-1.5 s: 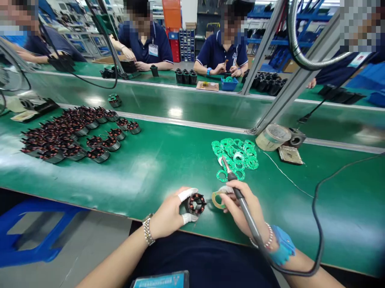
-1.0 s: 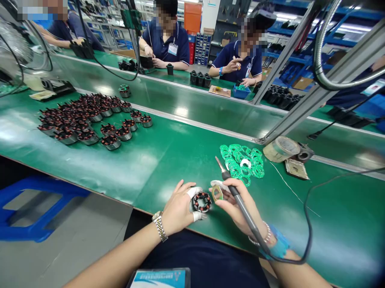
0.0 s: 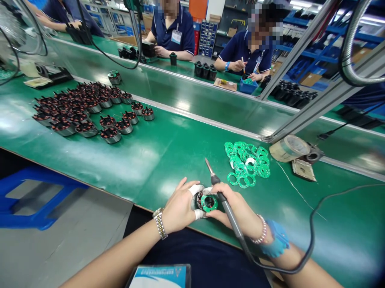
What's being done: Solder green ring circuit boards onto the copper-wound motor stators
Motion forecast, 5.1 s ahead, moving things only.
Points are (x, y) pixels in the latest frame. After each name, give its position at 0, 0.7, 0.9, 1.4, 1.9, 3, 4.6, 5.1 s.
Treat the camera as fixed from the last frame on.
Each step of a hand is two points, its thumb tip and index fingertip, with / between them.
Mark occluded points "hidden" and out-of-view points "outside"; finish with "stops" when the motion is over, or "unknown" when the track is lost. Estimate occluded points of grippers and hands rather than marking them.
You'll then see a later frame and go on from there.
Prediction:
soldering iron: (229, 210) (225, 210) (242, 214) (238, 225) (232, 212) (267, 228) (217, 208) (236, 212)
left hand: (203, 212)/(206, 192) (205, 216)/(206, 187) (208, 228)/(208, 186) (208, 210)/(205, 189) (204, 190)/(202, 191) (204, 190)/(199, 193) (206, 201)/(201, 201) unknown
right hand: (208, 213)/(211, 194) (204, 210)/(211, 191) (219, 211)/(226, 199) (221, 213)/(225, 203) (212, 204)/(216, 191) (237, 214)/(231, 207) (208, 198)/(201, 194) unknown

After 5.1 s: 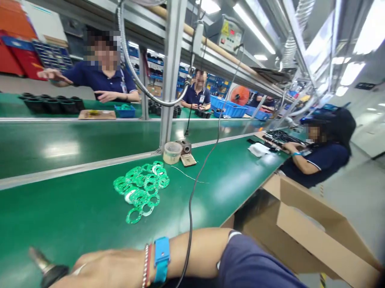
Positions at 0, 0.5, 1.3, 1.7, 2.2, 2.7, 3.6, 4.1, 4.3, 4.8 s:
soldering iron: (114, 282) (138, 260) (143, 261) (139, 258) (113, 287) outside (129, 271) (145, 282) (145, 285) outside

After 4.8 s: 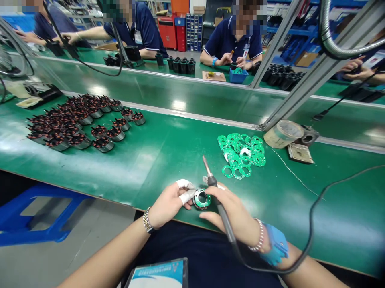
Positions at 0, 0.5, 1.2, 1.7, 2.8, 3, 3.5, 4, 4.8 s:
soldering iron: (221, 210) (217, 210) (218, 208) (218, 208) (223, 208) (223, 205) (224, 209) (218, 208) (225, 186)
copper-wound motor stator: (202, 200) (202, 199) (203, 199) (202, 199) (205, 198) (203, 197) (206, 201) (203, 198) (181, 138)
green ring circuit board: (202, 198) (202, 197) (203, 197) (202, 197) (206, 196) (204, 194) (208, 199) (204, 196) (181, 133)
copper-wound motor stator: (128, 114) (128, 114) (128, 114) (128, 114) (128, 114) (128, 114) (128, 114) (128, 114) (118, 116)
green ring circuit board: (228, 171) (228, 171) (228, 171) (228, 171) (228, 171) (228, 171) (228, 171) (228, 171) (219, 172)
left hand: (197, 192)/(197, 193) (193, 201)/(198, 193) (190, 198)/(196, 195) (192, 208)/(200, 195) (194, 209)/(203, 195) (192, 206)/(195, 190) (191, 197)/(198, 197) (198, 210)/(197, 190) (142, 122)/(134, 111)
right hand: (204, 213)/(205, 194) (204, 209)/(201, 196) (205, 209)/(201, 196) (203, 208)/(202, 196) (207, 206)/(207, 190) (210, 203)/(208, 188) (209, 210)/(208, 192) (202, 208)/(202, 191) (221, 180)/(216, 172)

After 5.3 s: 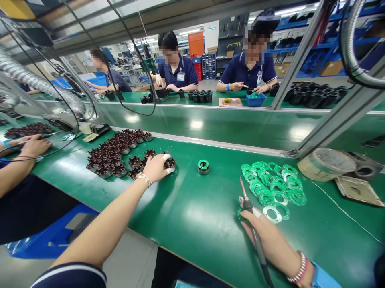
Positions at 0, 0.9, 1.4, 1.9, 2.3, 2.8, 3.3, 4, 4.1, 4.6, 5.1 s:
soldering iron: (256, 236) (252, 249) (257, 255) outside (312, 278) (307, 276) (315, 282) (277, 274) (285, 277) (290, 265) (252, 257)
copper-wound motor stator: (158, 166) (209, 226) (213, 240) (215, 231) (216, 229) (216, 229) (216, 229) (217, 230) (221, 235) (229, 240) (228, 241)
green ring circuit board: (242, 215) hidden hidden (239, 234) (239, 234) (239, 234) (239, 234) (241, 237) (252, 244) (255, 242) (234, 244)
left hand: (173, 168)/(170, 159) (197, 250)/(197, 206) (221, 260)/(214, 225) (217, 244)/(221, 221) (218, 241)/(223, 220) (217, 241)/(223, 219) (217, 241)/(223, 220) (221, 247)/(224, 221) (227, 254)/(226, 221) (238, 264)/(230, 225) (237, 256)/(230, 227)
right hand: (246, 225)/(239, 215) (237, 238)/(233, 228) (237, 241)/(237, 232) (272, 258)/(262, 243) (270, 256)/(262, 249) (269, 256)/(260, 249) (273, 259)/(264, 251) (262, 257)/(249, 245) (264, 253)/(255, 245) (254, 258)/(261, 232) (229, 263)/(232, 233)

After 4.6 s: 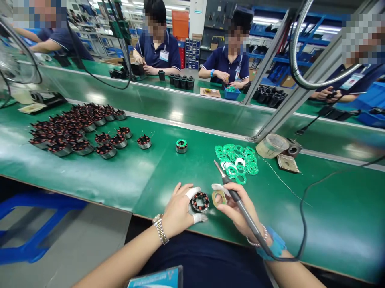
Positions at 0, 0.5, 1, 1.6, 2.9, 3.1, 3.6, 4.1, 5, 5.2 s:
soldering iron: (241, 206) (216, 206) (214, 209) (213, 210) (235, 219) (216, 213) (222, 209) (219, 210) (257, 229) (256, 228)
green ring circuit board: (219, 198) (203, 203) (204, 203) (202, 199) (201, 201) (202, 200) (202, 206) stops
left hand: (205, 218)/(201, 191) (205, 213)/(201, 192) (201, 213)/(202, 192) (196, 211)/(201, 191) (196, 215)/(196, 187) (187, 205)/(194, 204) (201, 204)/(198, 204) (201, 202)/(198, 203) (197, 201)/(196, 201) (197, 201)/(196, 201)
right hand: (217, 207)/(224, 189) (198, 214)/(202, 192) (198, 214)/(198, 197) (196, 208)/(200, 193) (217, 214)/(221, 198) (203, 213)/(204, 196) (206, 200)/(203, 191) (205, 201)/(201, 193) (226, 216)/(218, 213) (229, 216)/(220, 211)

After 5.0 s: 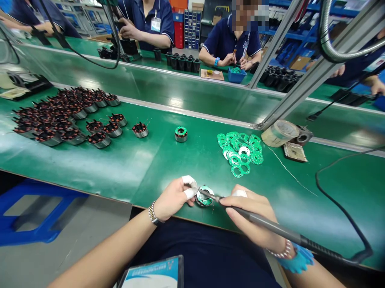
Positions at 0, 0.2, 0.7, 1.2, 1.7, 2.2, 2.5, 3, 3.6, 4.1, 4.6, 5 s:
soldering iron: (265, 223) (264, 223) (230, 206) (228, 212) (247, 219) (261, 222) (261, 219) (225, 207) (218, 210) (229, 209) (254, 216) (265, 230)
left hand: (198, 192)/(197, 192) (198, 191)/(197, 192) (196, 191)/(196, 190) (204, 197)/(200, 200) (198, 192)/(195, 197) (197, 194)/(195, 199) (197, 194)/(195, 197) (191, 190)/(191, 189) (204, 197)/(202, 197) (206, 195)/(203, 199) (203, 190)/(200, 194) (202, 189)/(200, 195)
right hand: (230, 209)/(221, 205) (233, 209)/(224, 204) (210, 203)/(204, 190) (210, 203)/(207, 191) (222, 202)/(219, 201) (230, 210)/(221, 207) (233, 209)/(224, 201) (208, 205)/(207, 189) (207, 193)/(198, 192) (211, 194)/(207, 191) (228, 198)/(225, 197) (236, 214)/(226, 209)

